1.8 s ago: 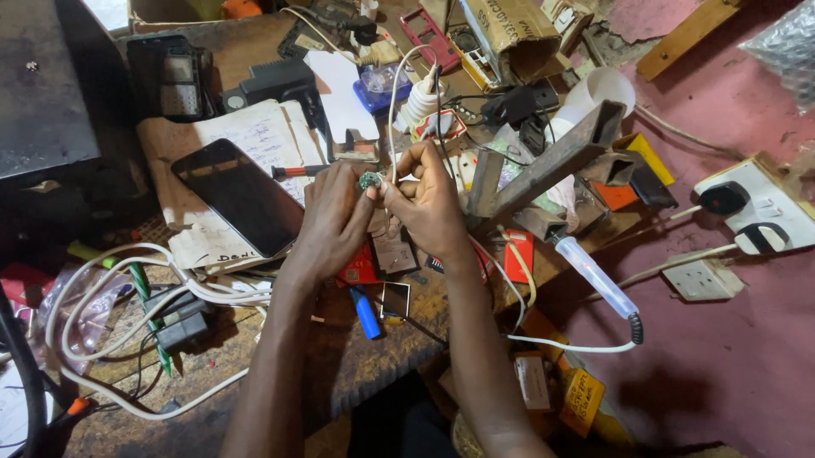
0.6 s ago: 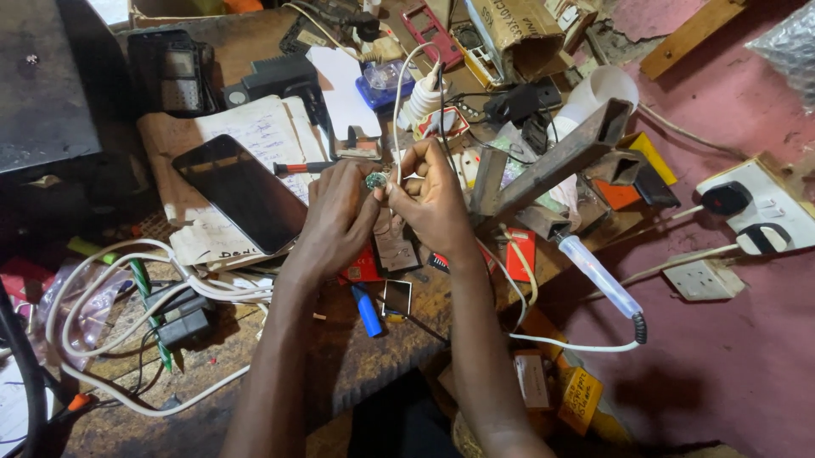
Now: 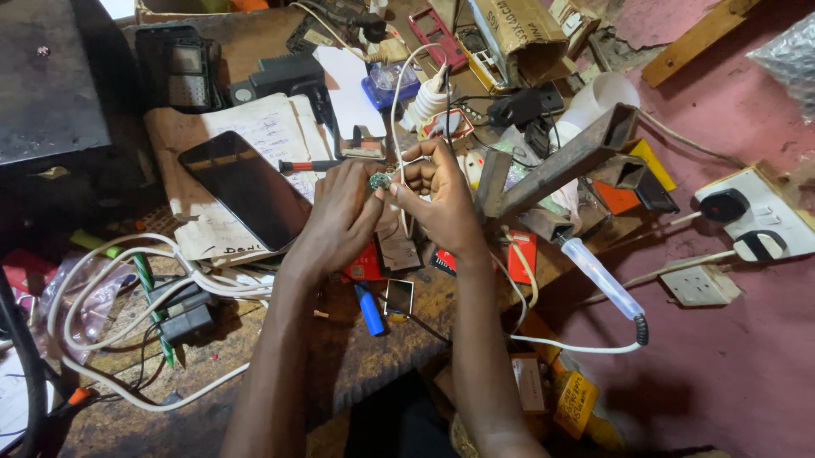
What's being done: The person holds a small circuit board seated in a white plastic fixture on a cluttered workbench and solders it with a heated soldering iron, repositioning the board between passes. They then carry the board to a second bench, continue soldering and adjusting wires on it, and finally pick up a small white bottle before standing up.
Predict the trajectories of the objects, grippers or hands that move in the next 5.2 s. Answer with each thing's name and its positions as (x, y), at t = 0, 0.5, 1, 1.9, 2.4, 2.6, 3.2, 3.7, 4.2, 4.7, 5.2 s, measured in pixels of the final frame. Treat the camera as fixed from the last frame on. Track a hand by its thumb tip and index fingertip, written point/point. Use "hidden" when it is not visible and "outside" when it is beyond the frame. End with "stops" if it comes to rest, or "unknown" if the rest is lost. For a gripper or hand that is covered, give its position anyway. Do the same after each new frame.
left hand: (380, 195)/(387, 178) (375, 185)/(381, 187) (382, 194)/(385, 185) (385, 196)/(384, 194) (382, 194)/(385, 191) (382, 191)/(386, 188) (388, 195)/(387, 196) (387, 195)/(386, 194) (387, 194)/(389, 192) (385, 194)/(387, 192) (375, 195)/(378, 192)
right hand: (395, 189)/(408, 156) (396, 188)/(408, 156) (394, 185)/(409, 157) (395, 187)/(409, 160) (396, 187)/(410, 161) (396, 188)/(410, 162) (397, 188)/(412, 165) (397, 187)/(413, 164) (399, 190)/(414, 165) (409, 180)/(421, 159) (428, 280)/(438, 259)

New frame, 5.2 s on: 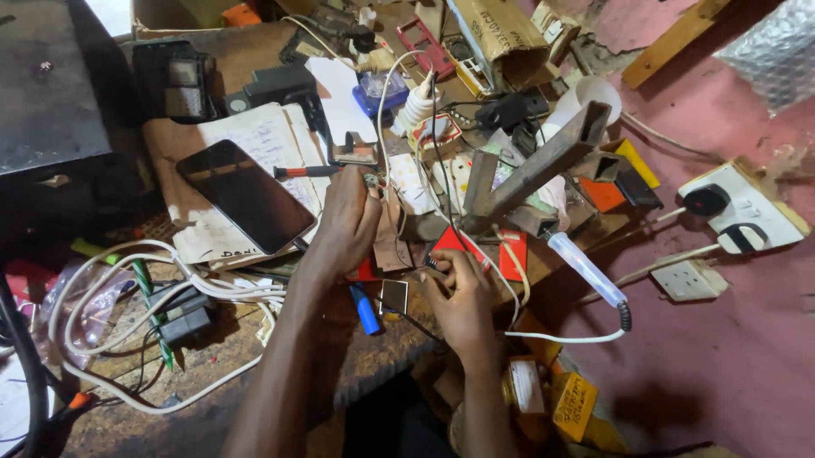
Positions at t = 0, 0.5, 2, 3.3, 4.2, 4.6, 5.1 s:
right hand: (426, 280)/(435, 259) (414, 267)/(425, 267) (442, 235)/(445, 227) (403, 188)/(400, 189) stops

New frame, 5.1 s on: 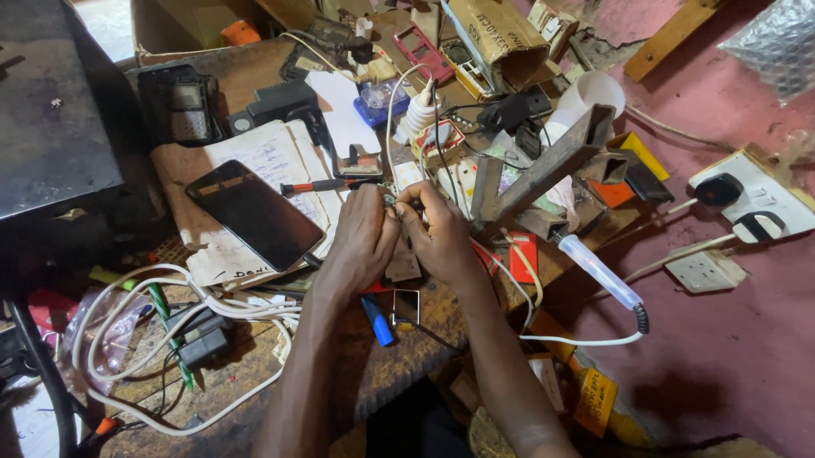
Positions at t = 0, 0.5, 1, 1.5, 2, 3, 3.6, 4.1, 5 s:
white plastic bulb housing with small green circuit board: (388, 200) (387, 197) (356, 207) (344, 204) (375, 211) (444, 259) (474, 336) (500, 334) outside
thin white cable: (388, 132) (388, 132) (341, 124) (335, 134) (343, 126) (387, 141) (446, 171) (364, 155) (370, 274)
left hand: (390, 214)/(389, 213) (385, 209)/(389, 204) (322, 184)/(339, 178) (307, 180)/(328, 178) (318, 173)/(366, 178) (312, 173)/(319, 174) (464, 263)/(460, 234) (405, 224)/(404, 215) outside
right hand: (402, 201)/(401, 205) (405, 198)/(404, 201) (444, 185)/(443, 184) (424, 203)/(418, 180) (364, 245)/(390, 173) (419, 289)/(446, 227) (440, 352)/(483, 307) (465, 355)/(532, 318) outside

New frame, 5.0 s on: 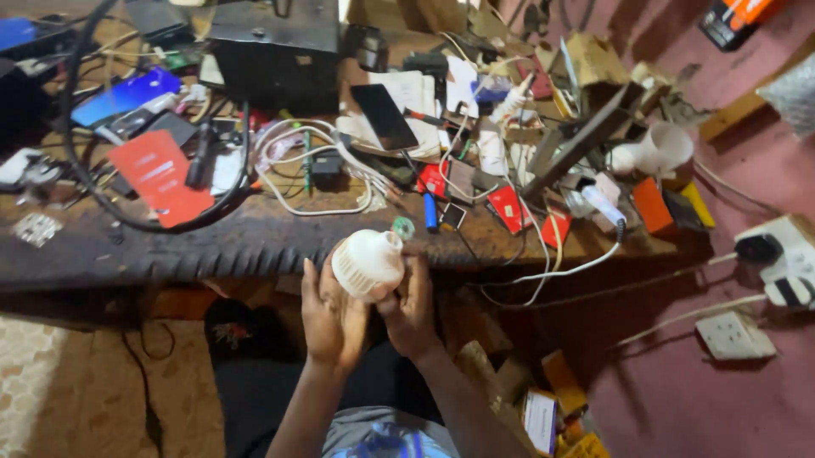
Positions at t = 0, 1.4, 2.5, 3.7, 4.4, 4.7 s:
white plastic bulb housing with small green circuit board: (369, 263) (264, 257) (225, 326) (228, 309) (223, 250) (200, 120)
left hand: (308, 261)/(344, 238) (268, 264)/(257, 224) (184, 321)/(198, 294) (192, 305)/(211, 281) (185, 243)/(204, 228) (172, 80)/(177, 74)
right hand: (379, 289)/(391, 244) (324, 258)/(309, 265) (236, 177)/(243, 205) (232, 162)/(237, 160) (265, 187)/(258, 193) (273, 121)/(254, 139)

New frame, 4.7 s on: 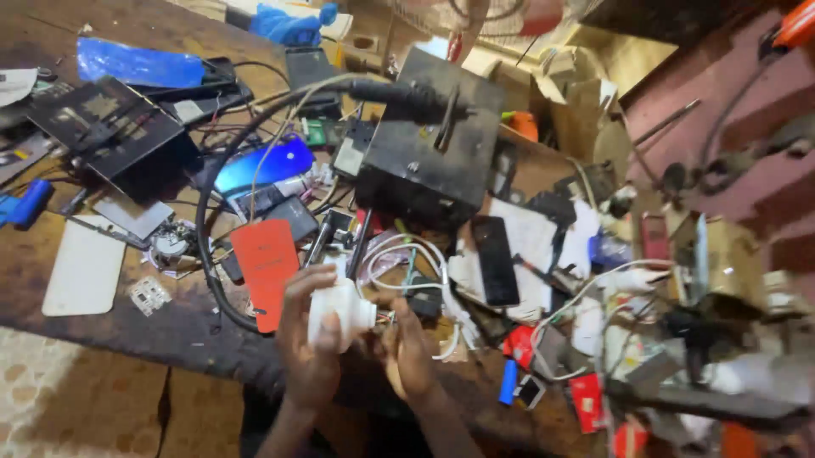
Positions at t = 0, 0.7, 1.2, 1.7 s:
white plastic bulb housing with small green circuit board: (337, 314) outside outside outside
left hand: (336, 321)/(337, 288) outside unknown
right hand: (400, 307)/(371, 304) (262, 398)/outside outside outside

